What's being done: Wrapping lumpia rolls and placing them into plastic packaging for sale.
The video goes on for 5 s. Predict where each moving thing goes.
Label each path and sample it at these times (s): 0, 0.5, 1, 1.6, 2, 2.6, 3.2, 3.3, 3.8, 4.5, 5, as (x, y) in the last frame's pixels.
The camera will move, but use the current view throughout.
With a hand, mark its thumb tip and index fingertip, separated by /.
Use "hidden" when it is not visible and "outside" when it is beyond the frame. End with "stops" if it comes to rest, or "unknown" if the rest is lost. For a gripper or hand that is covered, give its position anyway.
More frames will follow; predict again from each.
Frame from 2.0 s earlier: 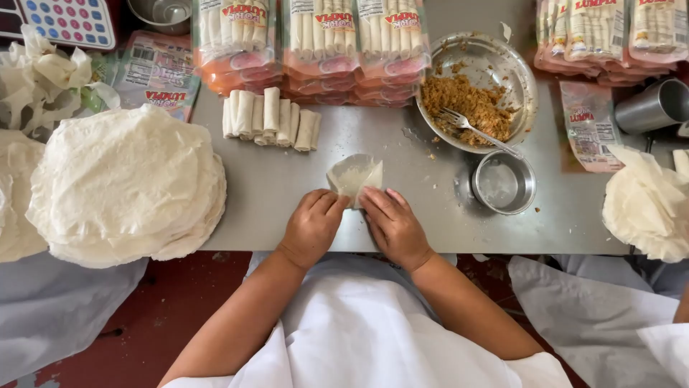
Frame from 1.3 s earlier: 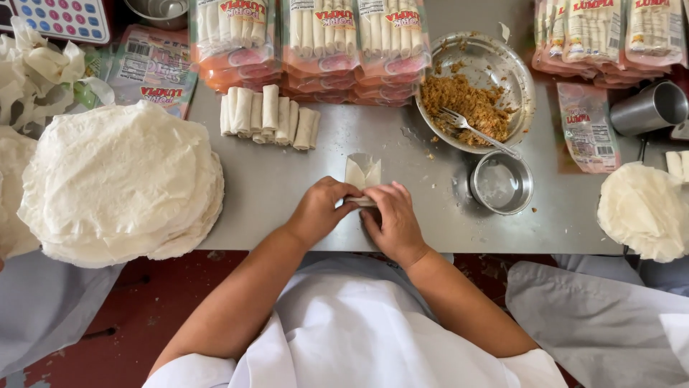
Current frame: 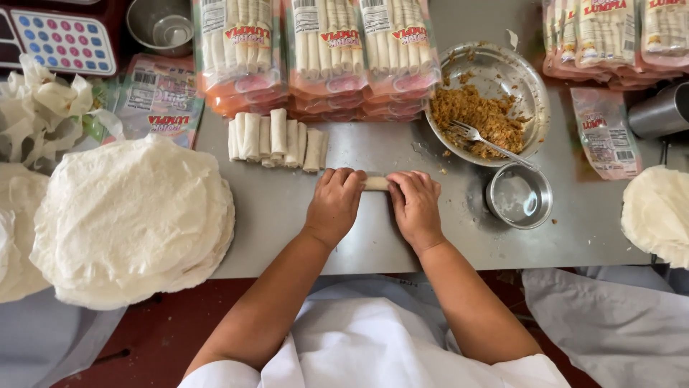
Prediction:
lumpia wrapper roll: (376, 183) (382, 177) (368, 197) (319, 140) (305, 147) stops
lumpia wrapper roll: hidden hidden hidden hidden hidden (141, 213) (321, 242) (363, 220) (369, 224) (361, 229) (367, 229)
left hand: (361, 185)/(362, 180) (373, 185)/(379, 172) (356, 200)/(360, 189) (323, 149)/(310, 132) (343, 191)/(341, 170) (169, 209)/(164, 210) (358, 237)/(353, 216) (361, 203)/(362, 187) (362, 279)/(358, 258) (371, 256)/(350, 200) (357, 285)/(358, 230)
right hand: (390, 186)/(386, 179) (383, 186)/(383, 170) (380, 204)/(375, 191) (349, 213)/(352, 191) (349, 213)/(352, 196) (352, 211)/(351, 202) (353, 224)/(352, 168) (374, 206)/(379, 195) (414, 256)/(397, 237) (353, 223)/(355, 192) (407, 191)/(428, 159)

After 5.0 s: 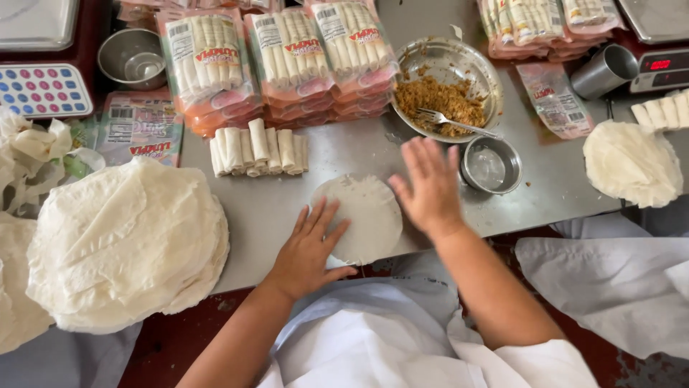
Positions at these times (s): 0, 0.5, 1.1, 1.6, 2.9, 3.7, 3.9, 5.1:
lumpia wrapper roll: (357, 219) (358, 216) (358, 216) (358, 216) (356, 216) (363, 200) (358, 201) (353, 204)
metal fork: (458, 124) (453, 127) (487, 120) (477, 131) (391, 214) (458, 133) stops
left hand: (358, 274)/(349, 222) (349, 254)/(349, 251) (350, 254)/(351, 251) (351, 254)/(352, 249) (347, 246)/(346, 247) (348, 199)/(342, 192) (356, 213)/(352, 195) (326, 224)/(330, 220)
right hand: (388, 177)/(401, 143) (470, 141)/(477, 138) (503, 141)/(499, 133) (487, 132)/(484, 134) (408, 217)/(401, 217) (407, 174)/(403, 162) (363, 219)/(360, 195) (389, 220)/(378, 213)

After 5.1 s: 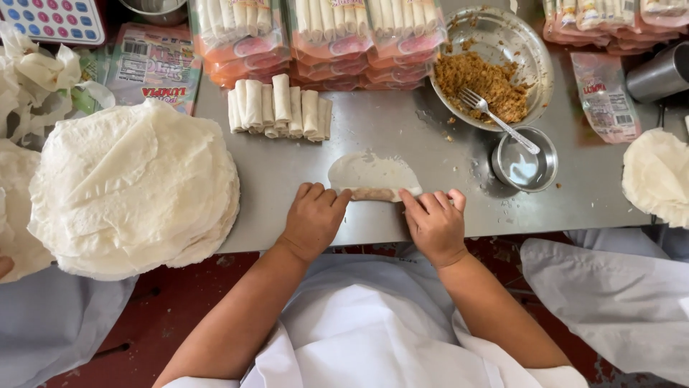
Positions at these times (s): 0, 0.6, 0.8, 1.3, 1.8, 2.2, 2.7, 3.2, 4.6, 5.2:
lumpia wrapper roll: (374, 181) (372, 178) (374, 178) (375, 172) (374, 165) (374, 158) (372, 152) (364, 172) (300, 105) (300, 105)
lumpia wrapper roll: hidden hidden hidden hidden hidden hidden hidden hidden (141, 162) (356, 199)
left hand: (343, 198)/(348, 195) (367, 194)/(370, 188) (372, 203)/(374, 190) (365, 177)/(363, 175) (363, 161)/(362, 158) (357, 163)/(358, 155) (367, 160)/(368, 149) (358, 174)/(359, 160) (85, 123)/(92, 121) (335, 162)/(339, 161)
right hand: (410, 203)/(400, 194) (381, 209)/(372, 194) (383, 204)/(378, 189) (379, 193)/(383, 186) (393, 169)/(385, 163) (389, 161)/(386, 152) (379, 159)/(377, 146) (365, 189)/(370, 162) (344, 194)/(343, 179) (392, 186)/(389, 176)

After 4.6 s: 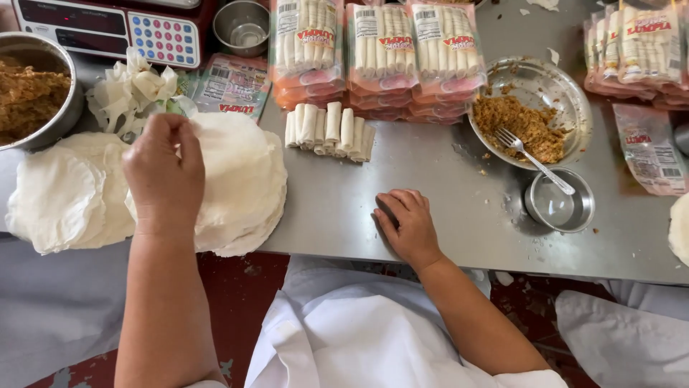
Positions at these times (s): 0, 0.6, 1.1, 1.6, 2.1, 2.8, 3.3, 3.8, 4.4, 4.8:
lumpia wrapper roll: (215, 162) (387, 217) (407, 219) stops
metal fork: (534, 161) (534, 161) (534, 161) (534, 161) (534, 161) (546, 154) (559, 143) (547, 159) (535, 154) (528, 176)
left hand: (183, 126)/(188, 125) (374, 180)/(376, 180) (387, 216)/(393, 207) (399, 239)/(388, 197) (395, 258)/(385, 202) (380, 252)/(384, 242) stops
right hand: (377, 211)/(378, 198) (423, 210)/(421, 201) (515, 197)/(523, 184) (404, 207)/(400, 188) (410, 208)/(429, 174) (557, 172)/(560, 166) (573, 167)/(565, 155) (559, 168)/(552, 166) (549, 173)/(540, 160) (547, 192)/(538, 180)

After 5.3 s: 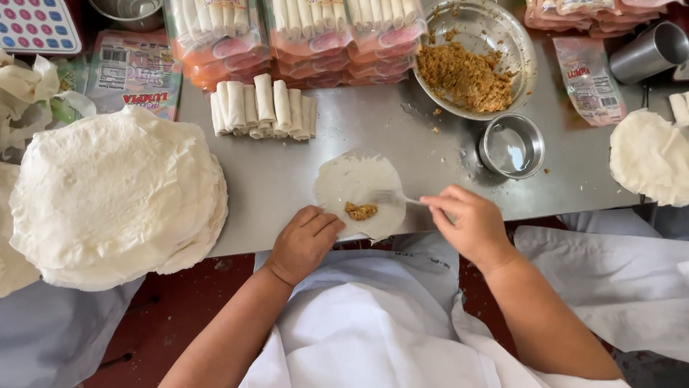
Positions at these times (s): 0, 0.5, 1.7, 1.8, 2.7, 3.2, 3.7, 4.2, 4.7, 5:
lumpia wrapper roll: (360, 195) (360, 199) (357, 179) (357, 179) (363, 178) (359, 178) (363, 176) (364, 171) (362, 168) (361, 162)
metal fork: (415, 200) (463, 133) (477, 109) stops
left hand: (338, 227)/(342, 223) (332, 231)/(347, 223) (341, 196)/(336, 188) (341, 193)/(337, 191) (350, 196)/(348, 186) (348, 196)/(348, 192) (359, 197)/(362, 193) (354, 177)/(352, 168) (350, 163)/(351, 159) (349, 168)/(351, 158)
right hand: (434, 209)/(424, 203) (485, 145)/(463, 135) (380, 189)/(378, 182) (378, 187)/(378, 179) (384, 195)/(389, 187) (372, 198)/(370, 196) (370, 201)/(369, 183) (370, 189)/(372, 183) (381, 174)/(374, 165) (376, 171)/(371, 156)

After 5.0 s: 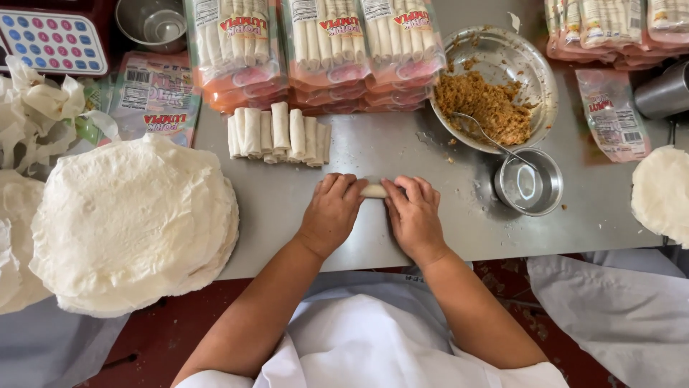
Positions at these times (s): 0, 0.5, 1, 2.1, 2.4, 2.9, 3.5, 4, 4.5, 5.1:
lumpia wrapper roll: (374, 191) (377, 181) (368, 194) (283, 130) stops
empty printed plastic lumpia bag: (156, 99) (156, 99) (156, 99) (156, 99) (156, 99) (156, 99) (159, 87) (165, 56) (292, 109) (369, 219)
left hand: (361, 195)/(364, 186) (374, 185)/(377, 179) (362, 196)/(365, 181) (331, 245)/(334, 224) (274, 287)/(278, 276) (271, 208)/(263, 190) (186, 113)/(178, 111) (172, 75)/(139, 85) (275, 184)/(280, 178) (378, 274)/(375, 271)
right hand: (388, 199)/(384, 184) (384, 188)/(379, 178) (372, 205)/(375, 185) (354, 225)/(352, 212) (361, 238)/(360, 225) (369, 244)/(368, 231) (367, 246)/(369, 232) (367, 254)/(371, 236) (367, 256)/(368, 238) (406, 233)/(400, 235)

